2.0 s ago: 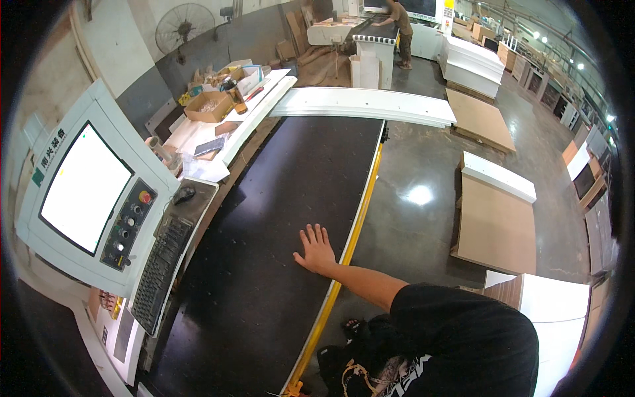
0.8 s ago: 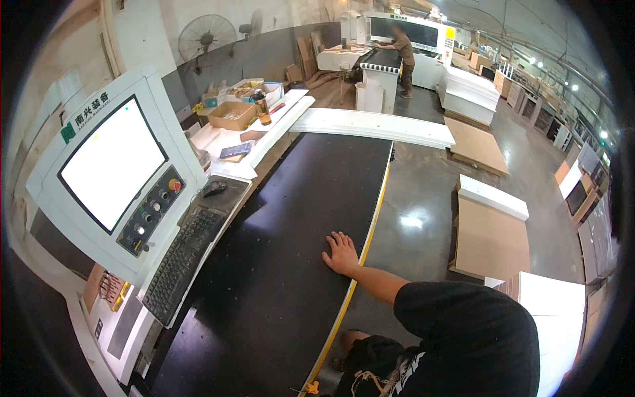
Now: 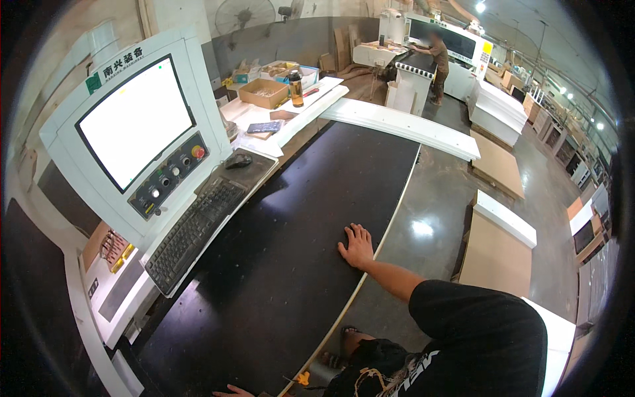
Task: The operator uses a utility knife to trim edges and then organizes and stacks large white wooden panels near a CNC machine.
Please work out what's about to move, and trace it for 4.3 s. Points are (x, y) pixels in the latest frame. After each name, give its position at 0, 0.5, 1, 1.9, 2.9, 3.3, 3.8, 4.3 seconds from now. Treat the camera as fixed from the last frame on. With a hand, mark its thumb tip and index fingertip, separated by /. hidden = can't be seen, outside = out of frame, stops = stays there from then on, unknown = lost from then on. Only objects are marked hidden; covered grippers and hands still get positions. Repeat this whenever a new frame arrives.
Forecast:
yellow air blow gun: (303, 377) (303, 377) (303, 377) (303, 377) (313, 375) outside outside (306, 366)
left hand: (229, 385)/(212, 394) (229, 383)/(212, 393) (231, 386)/(215, 394) (307, 385)/(288, 390) (317, 369)/(312, 369) outside outside (319, 366)/(298, 377)
right hand: (341, 243)/(349, 227) (341, 244)/(350, 227) (343, 240)/(348, 224) (342, 239)/(348, 222) (341, 252)/(341, 234) (345, 254)/(342, 237) (318, 341)/(307, 333) (297, 366)/(302, 359)

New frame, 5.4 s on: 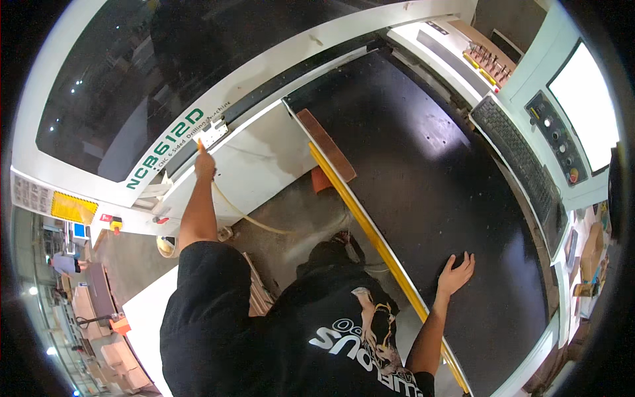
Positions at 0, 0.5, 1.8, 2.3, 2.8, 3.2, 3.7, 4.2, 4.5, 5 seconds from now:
yellow air blow gun: (200, 147) (219, 140) (332, 81) (351, 81) (350, 87) (340, 109) (317, 82) (323, 99) (354, 143) (357, 222)
left hand: (205, 147)/(207, 155) (221, 143)/(231, 155) (336, 87)/(318, 92) (352, 84)/(335, 92) (352, 94)/(337, 98) (342, 112)/(330, 119) (319, 85)/(310, 90) (320, 105)/(310, 103) (348, 156)/(339, 152) (345, 226)/(340, 220)

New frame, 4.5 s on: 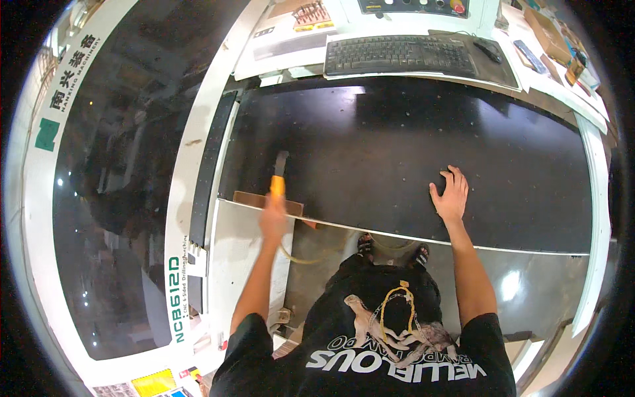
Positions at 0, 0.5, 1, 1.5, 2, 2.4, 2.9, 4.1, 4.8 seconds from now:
yellow air blow gun: (278, 187) (338, 234) (314, 223) (219, 248) (384, 242) (367, 247) (389, 246) (364, 216) (303, 180)
left hand: (282, 199)/(277, 201) (331, 246)/(326, 243) (314, 239)/(310, 239) (225, 244)/(232, 248) (380, 252)/(373, 244) (362, 253)/(355, 247) (384, 254)/(377, 245) (360, 224)/(357, 220) (310, 187)/(306, 197)

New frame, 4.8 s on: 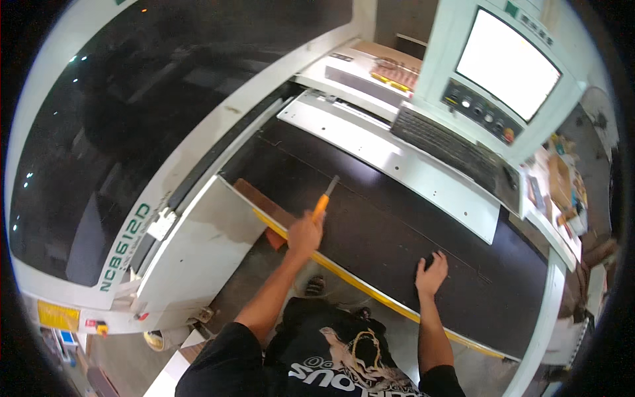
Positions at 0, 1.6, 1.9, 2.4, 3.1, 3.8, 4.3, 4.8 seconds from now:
yellow air blow gun: (321, 205) (281, 254) (291, 253) hidden hidden hidden hidden hidden
long white drilled panel: (395, 161) (395, 161) (395, 161) (414, 178) (406, 192) (394, 225) (388, 218) (382, 210)
left hand: (326, 214)/(315, 221) (286, 251)/(286, 249) (295, 249)/(296, 252) (299, 281)/(294, 281) (336, 307)/(332, 300) (380, 232)/(366, 212) (404, 247)/(398, 219) (357, 185)/(342, 165)
right hand: (425, 261)/(436, 254) (424, 263)/(435, 256) (422, 262)/(433, 255) (463, 227)/(474, 221) (478, 222)/(491, 217) (478, 269)/(491, 268) (484, 273)/(486, 276) (472, 291)/(487, 295)

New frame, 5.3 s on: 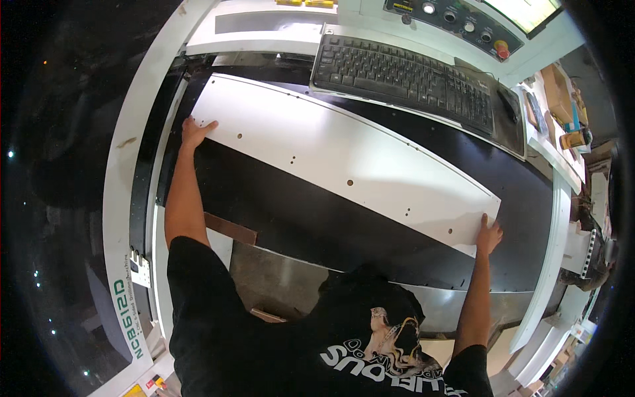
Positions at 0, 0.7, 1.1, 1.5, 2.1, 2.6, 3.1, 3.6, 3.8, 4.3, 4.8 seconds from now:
long white drilled panel: (352, 157) (366, 184) (390, 198) (410, 269) (511, 287) (520, 311) (518, 269) (533, 266) (541, 279) stops
left hand: (217, 124)/(191, 115) (174, 120)/(175, 125) (246, 164)/(252, 158) (265, 210)/(269, 192) (513, 282)/(509, 269) (526, 265)/(519, 263) (492, 296)/(485, 290) (442, 273)/(438, 252) (450, 267)/(445, 250) (313, 360)/(301, 357) (306, 343)/(298, 340)
right hand: (484, 216)/(497, 221) (499, 218)/(489, 225) (509, 239)/(498, 242) (507, 298)/(499, 291) (464, 376)/(464, 368) (460, 386)/(452, 381) (487, 355)/(477, 351) (508, 329)/(510, 336) (486, 291)/(500, 280) (443, 230)/(457, 208) (435, 196)/(451, 177)

